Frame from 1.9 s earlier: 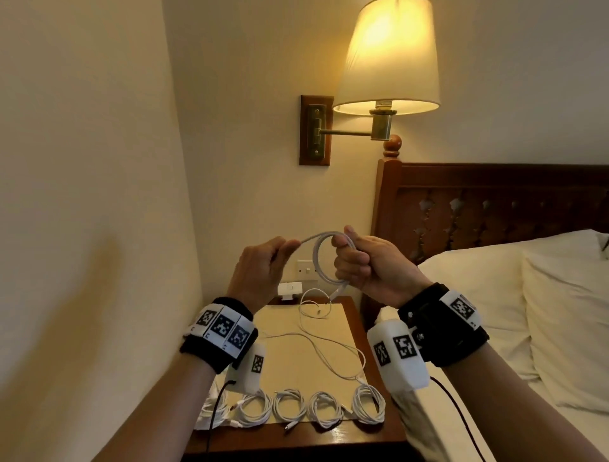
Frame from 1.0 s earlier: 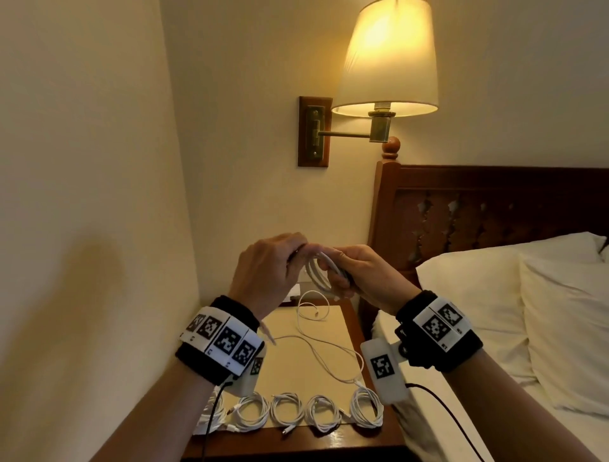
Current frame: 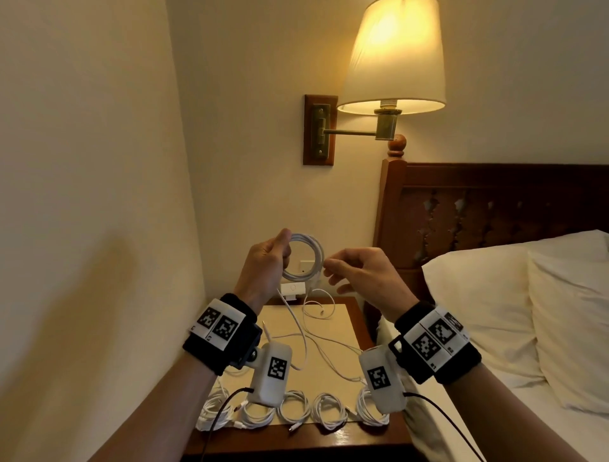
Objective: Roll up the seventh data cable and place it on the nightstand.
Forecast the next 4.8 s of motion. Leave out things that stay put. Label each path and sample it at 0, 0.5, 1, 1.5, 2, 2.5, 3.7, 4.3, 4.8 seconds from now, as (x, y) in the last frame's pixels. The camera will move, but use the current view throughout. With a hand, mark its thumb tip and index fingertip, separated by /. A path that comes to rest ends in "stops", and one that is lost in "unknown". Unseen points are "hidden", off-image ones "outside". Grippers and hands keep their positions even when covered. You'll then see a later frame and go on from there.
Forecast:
white data cable: (302, 258) (309, 265) (315, 257) (305, 258) (314, 258) (349, 240) (339, 261) (328, 251) (318, 246)
left hand: (286, 228)/(287, 258) (297, 238)/(298, 269) (299, 228)/(301, 259) (290, 226)/(290, 251) (297, 229)/(298, 258) (297, 257)/(302, 275) (303, 259)/(300, 269) (290, 251)/(290, 256) (297, 230)/(312, 253)
right hand: (328, 261)/(323, 266) (326, 252)/(322, 255) (325, 255)/(337, 249) (325, 287)/(332, 266) (338, 255)/(314, 253) (378, 222)/(369, 231) (350, 231)/(353, 250) (344, 231)/(351, 241) (335, 226)/(338, 237)

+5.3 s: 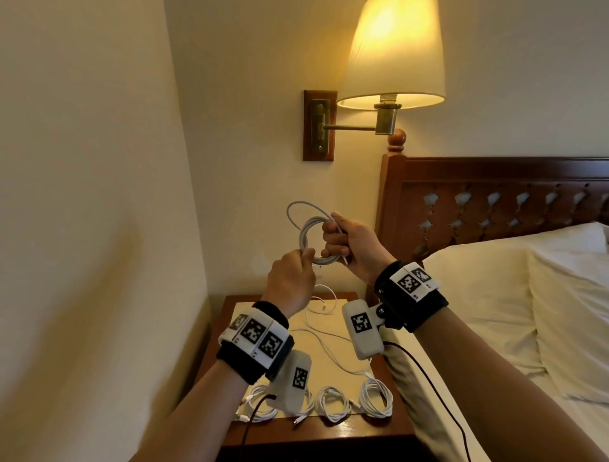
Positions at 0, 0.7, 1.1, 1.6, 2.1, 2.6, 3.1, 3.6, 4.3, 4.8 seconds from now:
white data cable: (319, 238) (317, 223) (311, 233) (310, 238) (301, 218) (314, 229) (311, 244) (309, 250) (311, 247) (302, 248)
left hand: (310, 243)/(314, 263) (313, 272)/(323, 296) (303, 204)/(312, 234) (299, 204)/(296, 232) (279, 192)/(290, 217) (297, 202)/(295, 232) (308, 213)/(302, 239) (311, 213)/(298, 244) (325, 235)/(321, 233) (309, 227)/(308, 236)
right hand: (335, 213)/(332, 229) (328, 194)/(335, 212) (319, 202)/(327, 223) (323, 210)/(307, 232) (330, 237)/(336, 222) (341, 229)/(341, 228) (321, 245)/(314, 237) (318, 247)/(312, 241) (316, 245)/(326, 241) (319, 261)/(315, 249)

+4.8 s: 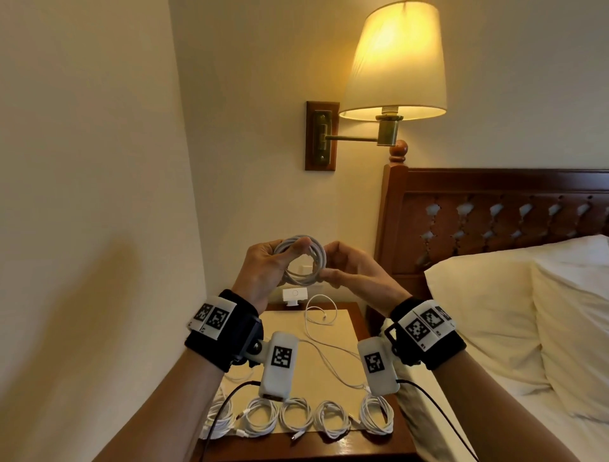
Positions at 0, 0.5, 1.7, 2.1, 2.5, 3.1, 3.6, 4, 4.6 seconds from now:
white data cable: (302, 260) (307, 264) (314, 273) (313, 293) (313, 294) (314, 305) (306, 334) (263, 389) (262, 406)
left hand: (309, 239)/(308, 248) (316, 244)/(313, 253) (314, 258)/(307, 260) (309, 264)/(304, 265) (300, 263)/(298, 270) (303, 278)/(306, 286) (298, 334)/(303, 334) (265, 404)/(271, 399) (264, 416)/(267, 408)
right hand: (319, 274)/(316, 261) (312, 265)/(313, 260) (317, 264)/(310, 275) (318, 268)/(306, 278) (320, 279)/(305, 277) (325, 287)/(320, 303) (336, 330)/(326, 315) outside outside

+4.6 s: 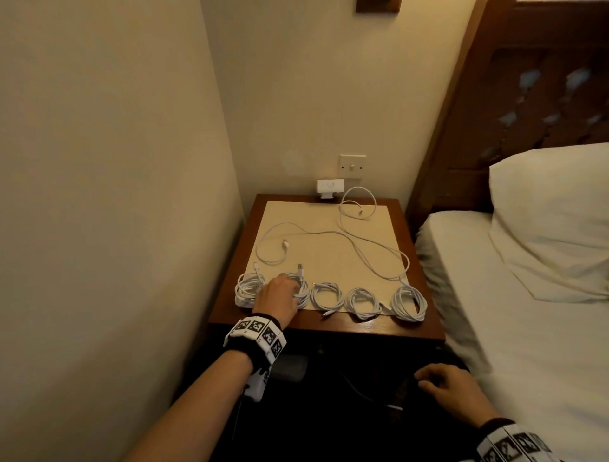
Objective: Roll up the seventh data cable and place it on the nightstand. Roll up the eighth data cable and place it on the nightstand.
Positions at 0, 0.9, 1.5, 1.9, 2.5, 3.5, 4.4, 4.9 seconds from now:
white data cable: (341, 235) (341, 235) (384, 222) (380, 68) outside outside outside outside
left hand: (297, 294)/(299, 288) (373, 256)/(381, 256) (371, 241)/(372, 241) (363, 85)/(367, 78) (321, 17)/outside (267, 10)/outside outside/(258, 6) (362, 73)/(344, 98)
right hand: (418, 387)/(414, 384) (419, 380)/(416, 378) (426, 373)/(421, 366) (402, 144)/(411, 111) outside (443, 65)/(443, 98) (454, 42)/(453, 75) outside

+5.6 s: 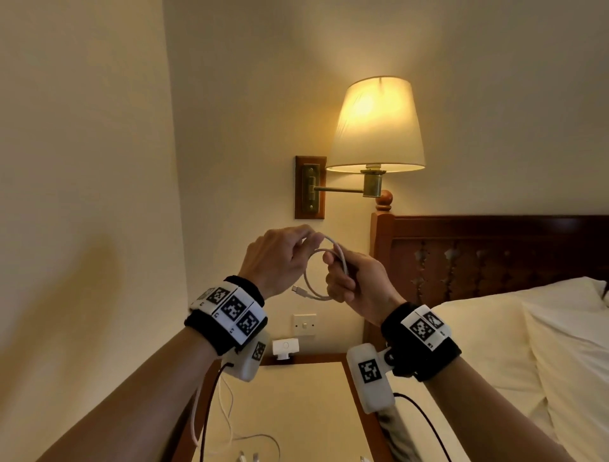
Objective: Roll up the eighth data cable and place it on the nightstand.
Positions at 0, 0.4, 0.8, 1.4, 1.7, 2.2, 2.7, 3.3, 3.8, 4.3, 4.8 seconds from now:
white data cable: (323, 270) (318, 262) (351, 248) (344, 258) (328, 263) (329, 266) (355, 245) (341, 262) (368, 216) (353, 251) (321, 275)
left hand: (321, 235)/(313, 246) (310, 226)/(313, 253) (278, 268)/(275, 285) (350, 285)/(338, 283) (339, 241)/(320, 242) (316, 238)/(308, 258) (310, 278)/(300, 301) (354, 236)/(327, 241) (294, 274)/(293, 290) (352, 234)/(342, 237) (314, 236)/(316, 266)
right hand: (338, 244)/(326, 263) (342, 238)/(329, 246) (380, 224)/(386, 236) (343, 238)/(333, 258) (340, 234)/(333, 259) (348, 234)/(344, 247) (368, 215)/(360, 228) (348, 226)/(342, 251) (392, 190)/(387, 197) (345, 216)/(330, 236) (336, 238)/(331, 257)

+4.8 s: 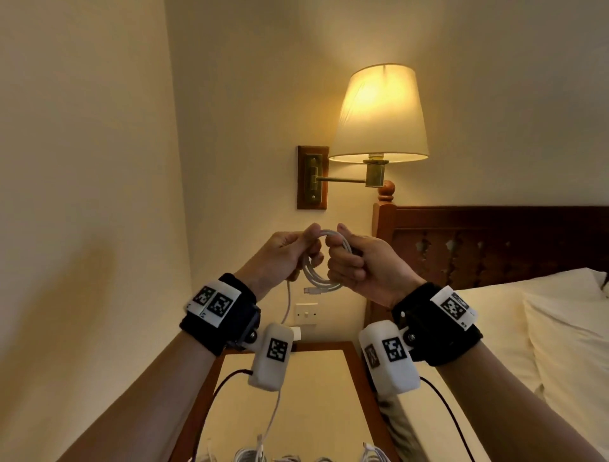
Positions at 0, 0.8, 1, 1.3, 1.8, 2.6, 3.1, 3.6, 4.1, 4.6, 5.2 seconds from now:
white data cable: (324, 261) (346, 255) (331, 271) (318, 293) (311, 315) (300, 316) (306, 315) (295, 312) (304, 309) (333, 287) (326, 293)
left hand: (318, 223)/(320, 253) (285, 301)/(277, 322) (339, 313)/(322, 325) (320, 271)/(311, 259) (308, 289)/(307, 308) (292, 293)/(296, 319) (293, 287)/(293, 325) (278, 281)/(280, 314) (288, 279)/(289, 310) (272, 303)/(273, 318) (335, 335)/(315, 363)
right hand: (340, 225)/(334, 243) (362, 223)/(353, 236) (327, 249)/(318, 269) (320, 261)/(313, 285) (312, 275)/(310, 298) (311, 309)/(315, 311) (311, 311)/(319, 302) (311, 334)/(316, 299) (322, 295)/(305, 311) (357, 270)/(343, 279) (335, 277)/(324, 296)

